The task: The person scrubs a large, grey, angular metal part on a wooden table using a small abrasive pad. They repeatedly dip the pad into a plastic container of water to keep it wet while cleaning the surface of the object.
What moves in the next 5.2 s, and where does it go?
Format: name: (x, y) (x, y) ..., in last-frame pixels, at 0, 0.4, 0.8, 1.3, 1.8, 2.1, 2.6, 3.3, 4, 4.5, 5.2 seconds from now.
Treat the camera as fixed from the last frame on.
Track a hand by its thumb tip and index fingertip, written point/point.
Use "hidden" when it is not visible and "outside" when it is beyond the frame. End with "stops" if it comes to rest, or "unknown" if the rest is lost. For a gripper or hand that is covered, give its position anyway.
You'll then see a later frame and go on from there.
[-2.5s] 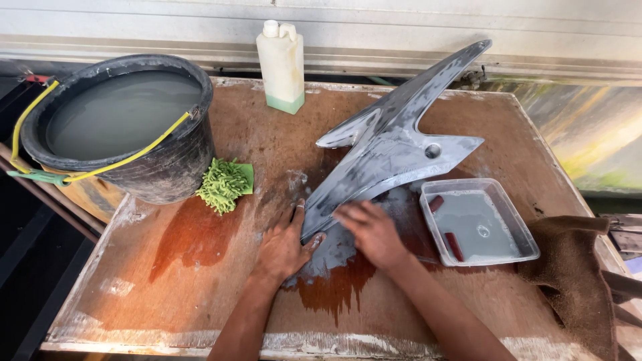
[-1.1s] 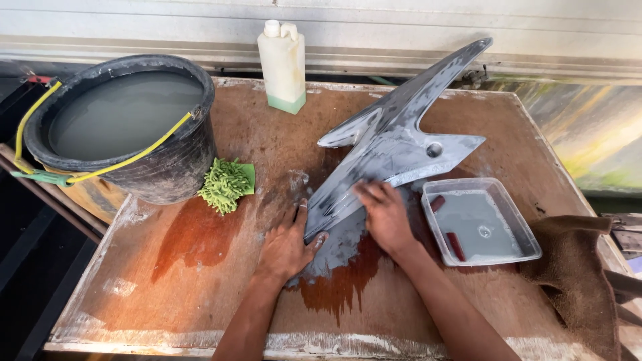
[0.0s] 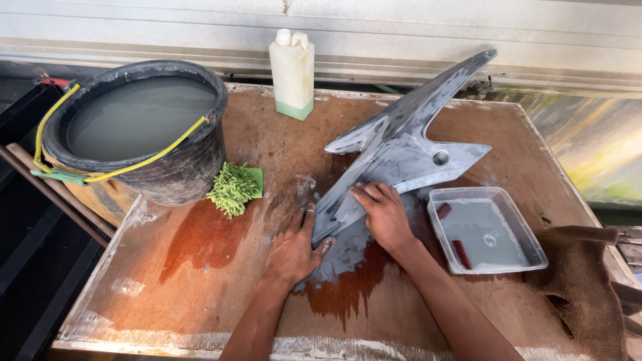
small abrasive pad: (359, 191) (359, 187) (362, 182) (356, 194) (349, 207) (349, 203) (346, 201) (344, 203) hidden hidden hidden
right hand: (365, 205)/(348, 192) (362, 204)/(345, 192) (369, 202)/(348, 187) (354, 211)/(336, 204) (358, 215)/(341, 208) (358, 213)/(340, 207) (357, 211)/(339, 205) (353, 213)/(336, 204) (361, 211)/(342, 200) (359, 210)/(338, 197) (353, 221)/(330, 211)

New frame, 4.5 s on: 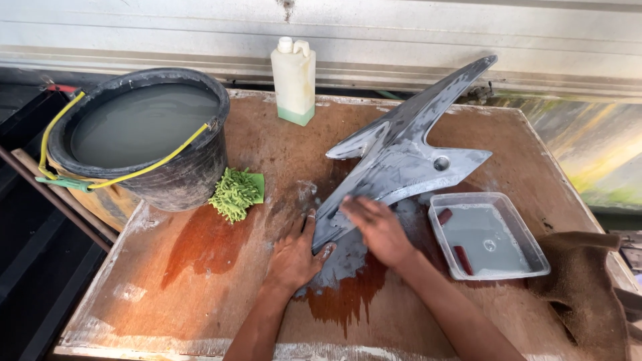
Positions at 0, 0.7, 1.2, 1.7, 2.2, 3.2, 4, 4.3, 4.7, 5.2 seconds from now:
small abrasive pad: hidden hidden hidden (379, 194) hidden hidden hidden (345, 220) (349, 223) (354, 227)
right hand: (361, 217)/(340, 204) (355, 228)/(332, 218) (377, 213)/(358, 199) (383, 212)/(363, 196) (359, 222)/(335, 211) (378, 210)/(358, 191) (373, 223)/(349, 208) (360, 232)/(342, 222) (364, 231)/(347, 222) (358, 231)/(351, 230)

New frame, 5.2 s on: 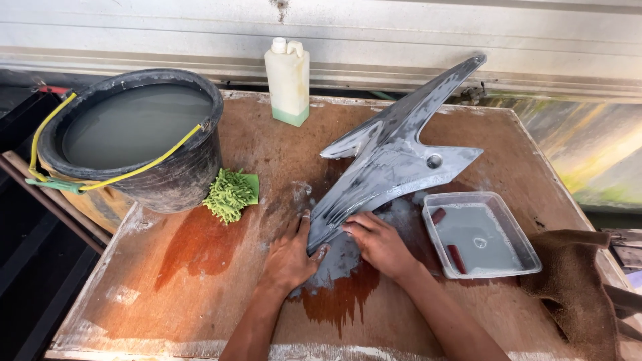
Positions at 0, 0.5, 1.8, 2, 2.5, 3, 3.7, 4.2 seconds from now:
small abrasive pad: (349, 225) hidden hidden hidden hidden (334, 222) hidden hidden
right hand: (353, 229)/(347, 228) (366, 223)/(353, 221) (370, 221)/(349, 208) (365, 223)/(343, 215) (357, 228)/(334, 220) (352, 230)/(328, 219) (370, 209)/(350, 195) (359, 223)/(335, 216)

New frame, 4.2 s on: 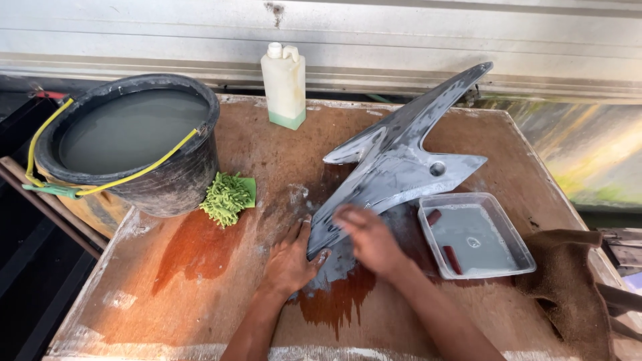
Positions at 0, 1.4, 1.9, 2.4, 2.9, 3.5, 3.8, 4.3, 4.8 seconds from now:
right hand: (355, 228)/(332, 221) (345, 243)/(323, 233) (347, 245)/(326, 237) (346, 247)/(332, 242) (358, 238)/(343, 236) (378, 222)/(367, 224) (361, 246)/(349, 240) (358, 249)/(347, 238) (358, 234)/(340, 220)

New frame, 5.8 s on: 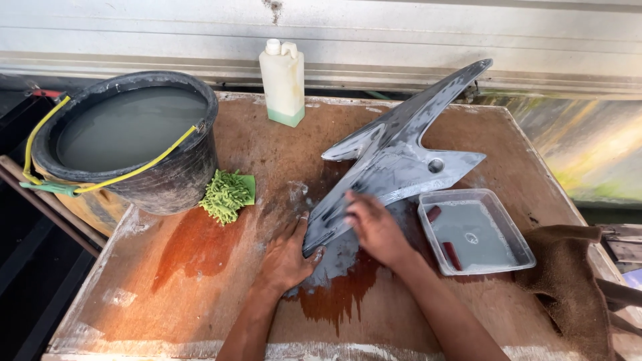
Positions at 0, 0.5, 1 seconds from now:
small abrasive pad: (352, 200) (371, 187) hidden
right hand: (345, 220)/(348, 216) (372, 209)/(355, 193) (368, 224)/(350, 205)

